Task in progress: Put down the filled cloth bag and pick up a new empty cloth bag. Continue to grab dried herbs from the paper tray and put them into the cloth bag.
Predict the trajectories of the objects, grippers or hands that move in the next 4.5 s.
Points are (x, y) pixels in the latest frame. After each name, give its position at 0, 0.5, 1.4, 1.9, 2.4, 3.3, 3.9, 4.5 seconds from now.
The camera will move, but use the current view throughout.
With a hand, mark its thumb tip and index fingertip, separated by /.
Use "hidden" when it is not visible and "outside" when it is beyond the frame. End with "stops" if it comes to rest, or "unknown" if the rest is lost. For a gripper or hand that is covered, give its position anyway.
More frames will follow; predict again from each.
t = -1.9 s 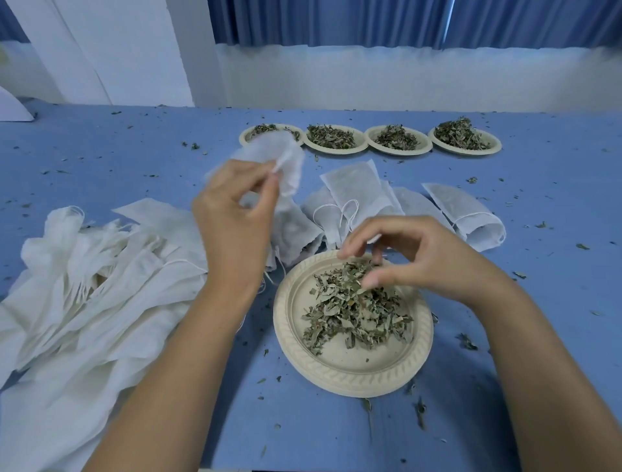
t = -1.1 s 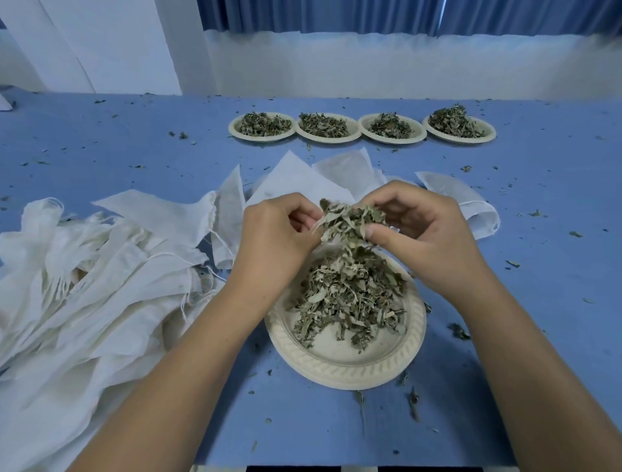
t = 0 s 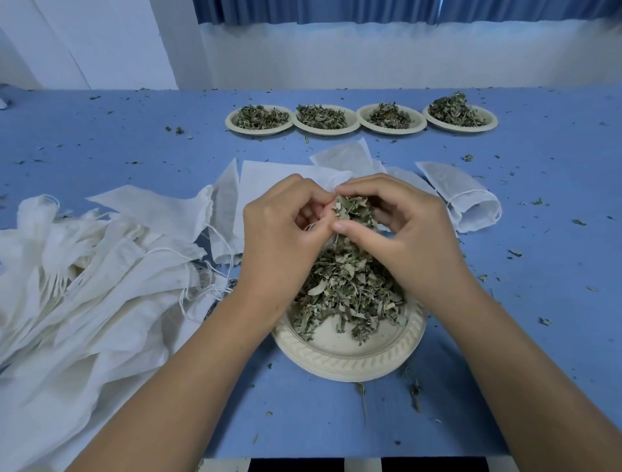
white drawstring cloth bag: (287, 175) (295, 180) (329, 208) (322, 199) (331, 206) (323, 198) (331, 210) (328, 215)
bunch of dried herbs: (353, 210) (360, 219) (350, 291) (350, 291) (350, 291) (337, 288) (368, 207) (340, 214)
left hand: (322, 207)/(331, 203) (339, 208)/(340, 210) (338, 192)/(338, 197) (308, 172)/(309, 179) (329, 187)/(331, 190) (305, 169)/(308, 180) (330, 189)/(334, 197) (326, 184)/(326, 197)
right hand: (330, 221)/(331, 191) (346, 224)/(336, 211) (349, 208)/(326, 242) (425, 157)/(383, 192) (348, 213)/(340, 218) (337, 309)/(315, 278) (350, 213)/(352, 171) (341, 226)/(346, 213)

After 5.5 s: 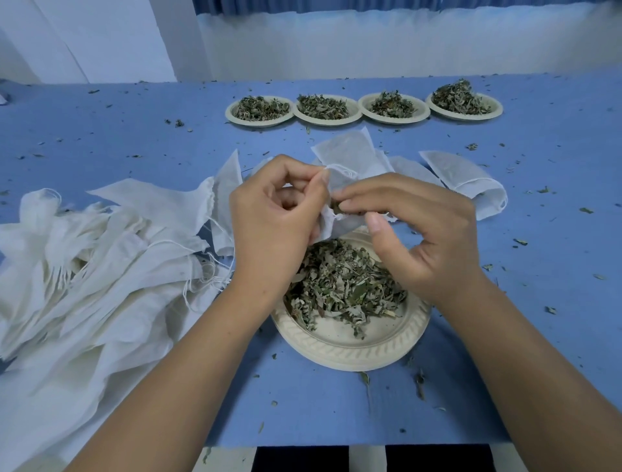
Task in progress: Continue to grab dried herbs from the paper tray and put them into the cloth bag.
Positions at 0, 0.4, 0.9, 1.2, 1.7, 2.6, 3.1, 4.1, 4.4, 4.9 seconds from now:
white drawstring cloth bag: (332, 200) (333, 205) (291, 172) (298, 158) (321, 200) (339, 214) (342, 210) (336, 209) (335, 212) (327, 184)
bunch of dried herbs: (345, 287) (345, 287) (345, 287) (325, 287) (342, 222) (355, 221) (350, 218) (342, 287) (342, 287) (353, 263)
left hand: (324, 169)/(325, 180) (334, 176)/(334, 183) (260, 141)/(266, 152) (265, 136)/(269, 144) (314, 178)/(319, 185) (340, 191)/(344, 193) (341, 187)/(345, 188) (339, 181)/(340, 189) (337, 182)/(341, 186) (306, 162)/(306, 168)
right hand: (370, 199)/(345, 203) (359, 202)/(341, 208) (320, 232)/(329, 197) (311, 302)/(293, 277) (339, 229)/(331, 207) (344, 220)/(336, 211) (349, 201)/(346, 201) (323, 249)/(319, 224) (317, 255)/(311, 247) (345, 268)/(334, 255)

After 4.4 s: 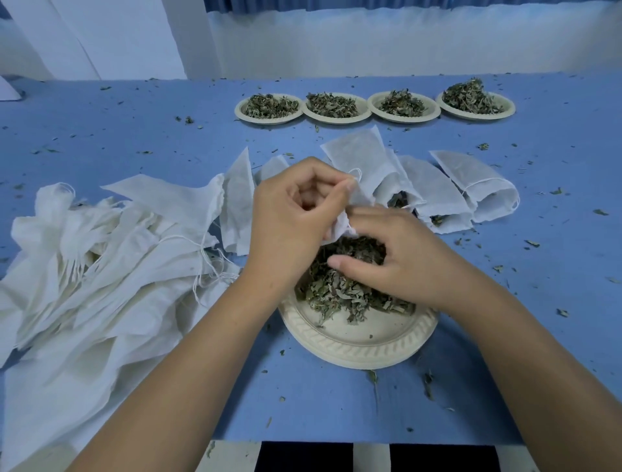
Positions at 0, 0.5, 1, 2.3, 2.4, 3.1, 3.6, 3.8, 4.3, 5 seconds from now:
white drawstring cloth bag: (345, 209) (337, 181) (338, 188) (343, 196) (343, 192) (331, 162) (338, 182) (336, 182) (347, 208) (342, 202)
bunch of dried herbs: (350, 284) (361, 261) (383, 189) (352, 284) (352, 284) (345, 275) (363, 219) (367, 196) (368, 227) (360, 216)
left hand: (347, 180)/(352, 183) (317, 159)/(316, 166) (328, 170)/(330, 180) (339, 173)/(341, 180) (340, 170)/(339, 179) (302, 154)/(305, 167) (327, 173)/(322, 181) (336, 174)/(329, 185) (347, 185)/(339, 197) (337, 177)/(335, 188)
right hand: (326, 252)/(320, 245) (353, 266)/(342, 253) (375, 203)/(389, 164) (371, 201)/(347, 210) (366, 202)/(347, 216) (330, 288)/(319, 272) (365, 213)/(364, 192) (374, 193)/(385, 176) (374, 218)/(356, 201) (367, 196)/(354, 182)

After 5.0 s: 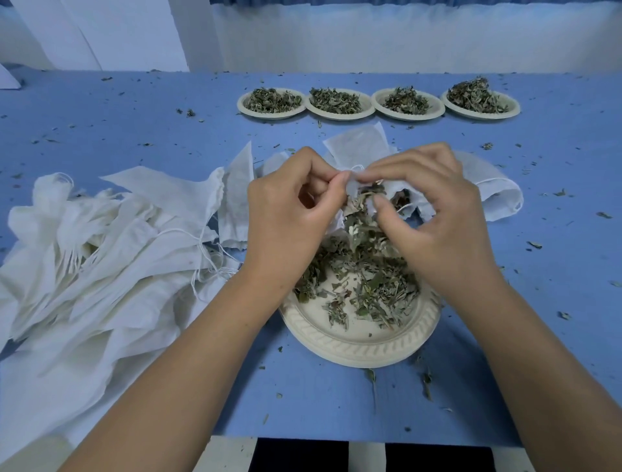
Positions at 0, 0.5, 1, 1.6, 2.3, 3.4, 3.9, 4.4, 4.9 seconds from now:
white drawstring cloth bag: (346, 200) (337, 204) (353, 219) (351, 212) (349, 218) (334, 184) (336, 188) (341, 197) (340, 194)
bunch of dried herbs: (364, 214) (364, 218) (368, 205) (359, 208) (358, 295) (353, 272) (383, 209) (360, 199) (357, 200)
left hand: (341, 174)/(340, 186) (336, 166)/(335, 179) (352, 179)/(351, 191) (349, 175)/(346, 187) (358, 180)/(355, 190) (314, 145)/(310, 164) (330, 155)/(322, 173) (340, 163)/(331, 181) (336, 159)/(328, 175)
right hand: (372, 195)/(358, 179) (335, 242)/(335, 199) (365, 195)/(367, 187) (361, 204)/(368, 196) (352, 205)/(330, 240) (335, 292)/(315, 256) (363, 212)/(377, 180) (350, 209)/(350, 173) (348, 222)/(344, 181)

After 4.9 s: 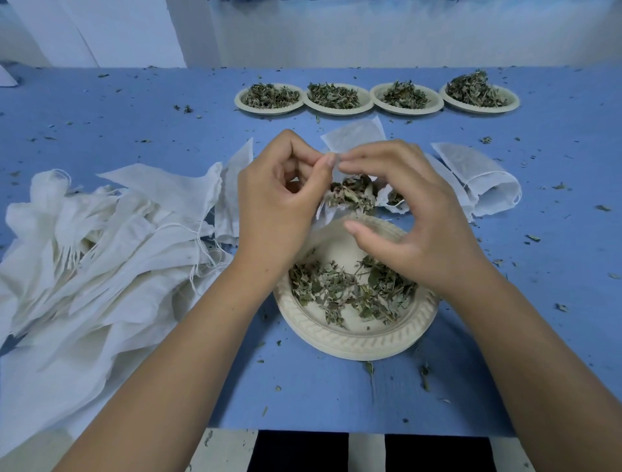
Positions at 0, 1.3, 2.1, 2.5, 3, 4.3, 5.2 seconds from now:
white drawstring cloth bag: (336, 187) (349, 202) (283, 122) (339, 182) (342, 201) (354, 206) (334, 181)
bunch of dried herbs: (354, 193) (349, 293) (347, 266) (354, 250) (358, 208) (328, 286) (355, 255)
left hand: (332, 152)/(325, 168) (354, 165)/(346, 178) (248, 107)/(250, 120) (325, 165)/(321, 177) (341, 169)/(338, 181) (361, 177)/(356, 187) (318, 145)/(312, 162)
right hand: (345, 215)/(340, 174) (344, 216)/(345, 230) (348, 284)/(320, 252) (360, 246)/(346, 242) (363, 204)/(354, 191) (339, 223)/(333, 231) (342, 268)/(335, 262)

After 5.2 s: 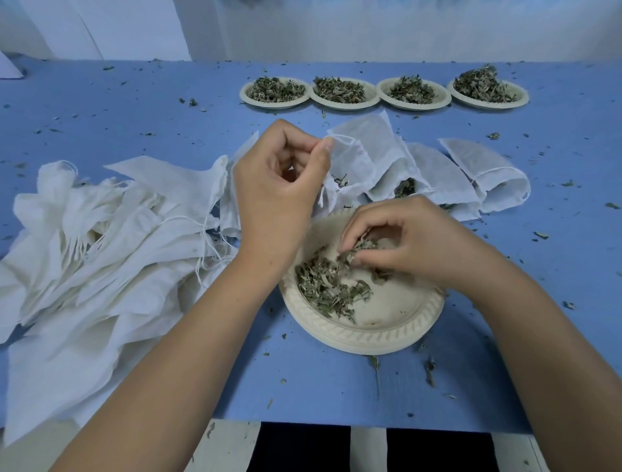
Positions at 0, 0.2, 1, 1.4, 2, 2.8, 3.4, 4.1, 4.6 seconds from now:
white drawstring cloth bag: (342, 173) (344, 176) (352, 206) (350, 201) (354, 181) (355, 182) (351, 178) (357, 204) (361, 210)
bunch of dried herbs: (362, 249) (376, 201) (334, 287) (334, 287) (334, 287) (320, 272) (352, 247) (376, 189) (318, 286)
left hand: (326, 137)/(321, 154) (336, 144)/(329, 161) (362, 166)/(356, 181) (360, 160)/(353, 173) (345, 150)/(339, 167) (344, 149)/(335, 167) (340, 147)/(331, 164) (361, 168)/(358, 181) (369, 167)/(364, 180)
right hand: (349, 262)/(341, 255) (365, 212)/(364, 179) (366, 197)/(354, 199) (366, 196)/(345, 215) (368, 197)/(397, 255) (342, 266)/(336, 276) (350, 253)/(344, 244) (365, 198)/(368, 177) (362, 197)/(371, 202)

